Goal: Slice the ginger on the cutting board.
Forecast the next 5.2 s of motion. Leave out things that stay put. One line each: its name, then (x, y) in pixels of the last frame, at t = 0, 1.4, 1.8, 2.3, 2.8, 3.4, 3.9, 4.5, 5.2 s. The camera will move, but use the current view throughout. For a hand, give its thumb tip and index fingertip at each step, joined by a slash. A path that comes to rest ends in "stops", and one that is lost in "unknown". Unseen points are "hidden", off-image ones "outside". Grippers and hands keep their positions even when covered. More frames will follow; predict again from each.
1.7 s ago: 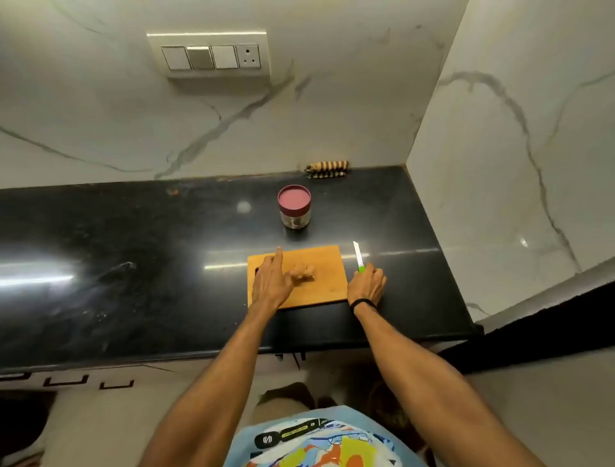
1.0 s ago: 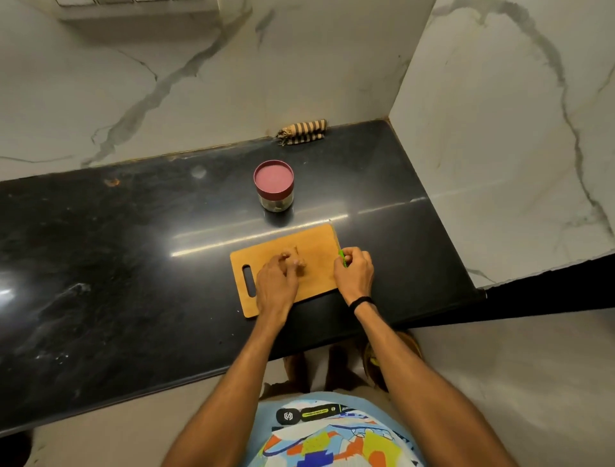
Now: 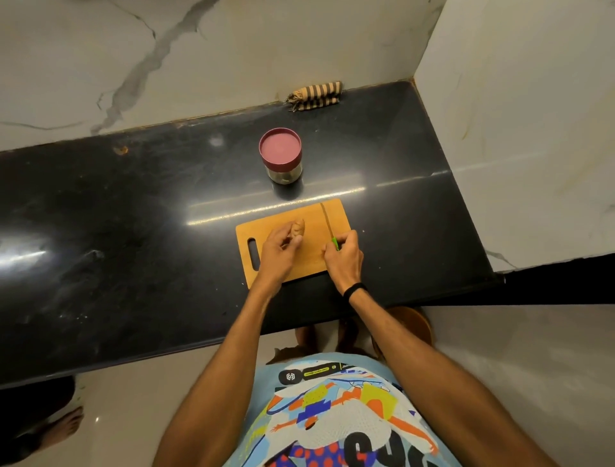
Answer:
green-handled knife: (332, 236) (308, 240) (312, 233) (308, 242) (308, 239) (310, 237) (317, 239) (317, 224) (322, 218)
left hand: (300, 235)/(294, 220) (298, 236)/(294, 234) (296, 234)/(295, 236) (296, 234)/(295, 236) (294, 235)/(294, 238) (295, 234)/(295, 240) (296, 236)/(294, 235) (292, 243)/(290, 232) (290, 240)/(289, 229)
right hand: (329, 245)/(335, 241) (313, 264)/(314, 237) (319, 253)/(317, 226) (314, 266)/(315, 237) (312, 256)/(313, 237) (315, 253)/(315, 231) (321, 255)/(321, 232) (312, 235)/(315, 226) (320, 222)/(322, 227)

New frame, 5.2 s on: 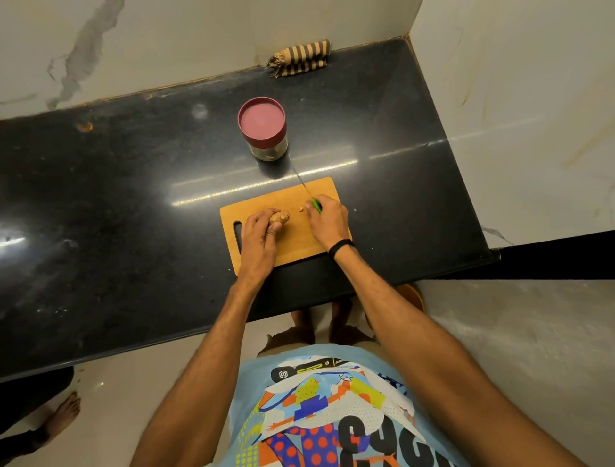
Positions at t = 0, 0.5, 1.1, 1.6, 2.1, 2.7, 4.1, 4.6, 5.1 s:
green-handled knife: (311, 197) (261, 199) (276, 191) (321, 204) (327, 208) (325, 216) (296, 236) (296, 235) (293, 228)
ginger root: (279, 218) (232, 227) (239, 228) (296, 228) (291, 227) (280, 229) (285, 236) stops
left hand: (277, 222)/(276, 210) (226, 226)/(237, 222) (231, 232)/(240, 222) (287, 230)/(302, 226) (279, 222)/(295, 224) (284, 232)/(270, 234) (281, 237)/(275, 214) stops
right hand: (309, 202)/(311, 206) (263, 206)/(264, 208) (267, 205)/(268, 205) (308, 214)/(307, 215) (316, 217)/(313, 221) (316, 224)/(309, 227) (305, 259)/(303, 251) (300, 251)/(301, 249) (294, 246)/(299, 245)

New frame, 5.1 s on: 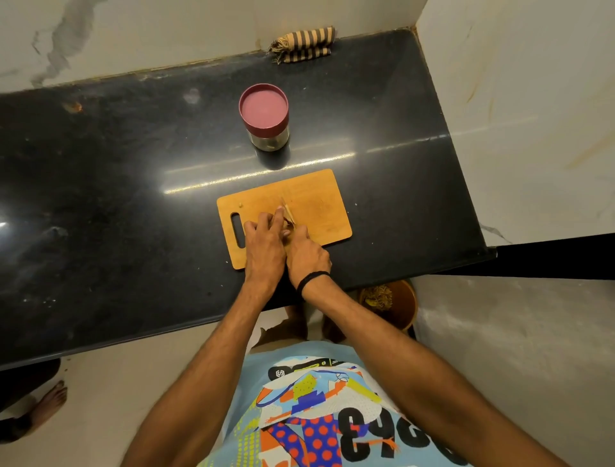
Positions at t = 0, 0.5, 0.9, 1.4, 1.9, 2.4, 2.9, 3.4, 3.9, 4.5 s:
green-handled knife: (293, 221) (306, 238) (315, 229) (298, 230) (296, 230) (292, 223) (300, 234) (308, 228) (330, 200) (306, 218)
large ginger slice: hidden (300, 214) (309, 205) (296, 204) (296, 204) (296, 204) (296, 204) (296, 204) (320, 183) (317, 186)
right hand: (294, 239)/(299, 239) (314, 263)/(315, 255) (317, 256)/(320, 246) (302, 257)/(302, 246) (303, 255)/(302, 245) (294, 238)/(296, 237) (307, 254)/(309, 250) (309, 248)/(313, 244) (332, 218)/(335, 215) (306, 229)/(311, 235)

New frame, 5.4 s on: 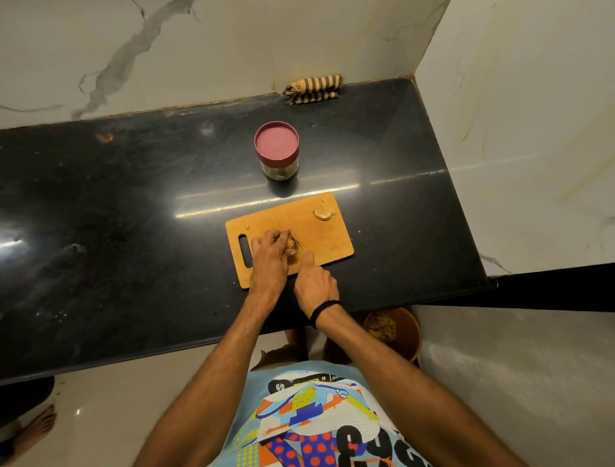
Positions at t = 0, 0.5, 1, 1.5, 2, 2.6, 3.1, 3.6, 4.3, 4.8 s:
green-handled knife: (301, 251) (307, 265) (319, 260) (300, 252) (301, 250) (300, 253) (315, 256) (316, 254) (325, 251) (308, 252)
right hand: (306, 268)/(305, 266) (313, 284)/(313, 278) (321, 274)/(323, 272) (302, 269)/(305, 267) (306, 269)/(307, 263) (307, 271)/(307, 270) (319, 275)/(322, 273) (321, 268)/(324, 269) (326, 266)/(330, 267) (308, 267)/(312, 267)

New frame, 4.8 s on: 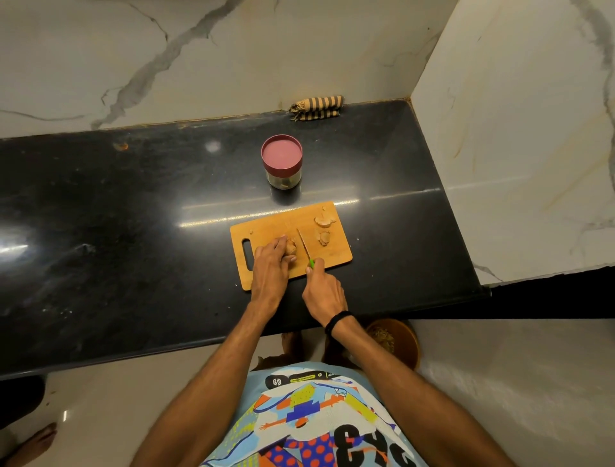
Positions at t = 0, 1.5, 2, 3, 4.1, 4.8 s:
left hand: (288, 255)/(284, 235) (283, 252)/(284, 234) (279, 255)/(280, 233) (282, 247)/(288, 241) (294, 238)/(289, 254) (278, 255)/(286, 255)
right hand: (308, 270)/(312, 270) (316, 291)/(315, 281) (309, 277)/(311, 274) (302, 278)/(304, 269) (309, 276)/(311, 273) (300, 275)/(302, 274)

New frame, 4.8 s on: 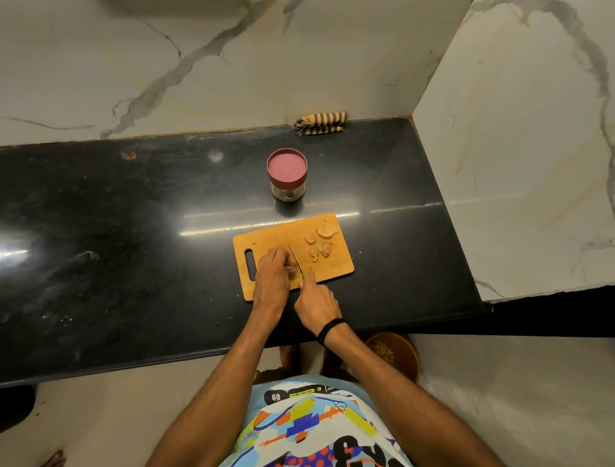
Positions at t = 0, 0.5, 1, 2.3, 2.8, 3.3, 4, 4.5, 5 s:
green-handled knife: (301, 270) (300, 270) (299, 272) (299, 270) (299, 269) (300, 271) (309, 273) (313, 273) (323, 264)
right hand: (302, 287)/(304, 286) (304, 293)/(307, 284) (300, 294)/(303, 287) (300, 289)/(303, 287) (301, 290)/(303, 285) (303, 295)/(306, 285) (313, 290)/(315, 287) (319, 292)/(321, 295) (322, 270)/(322, 290)

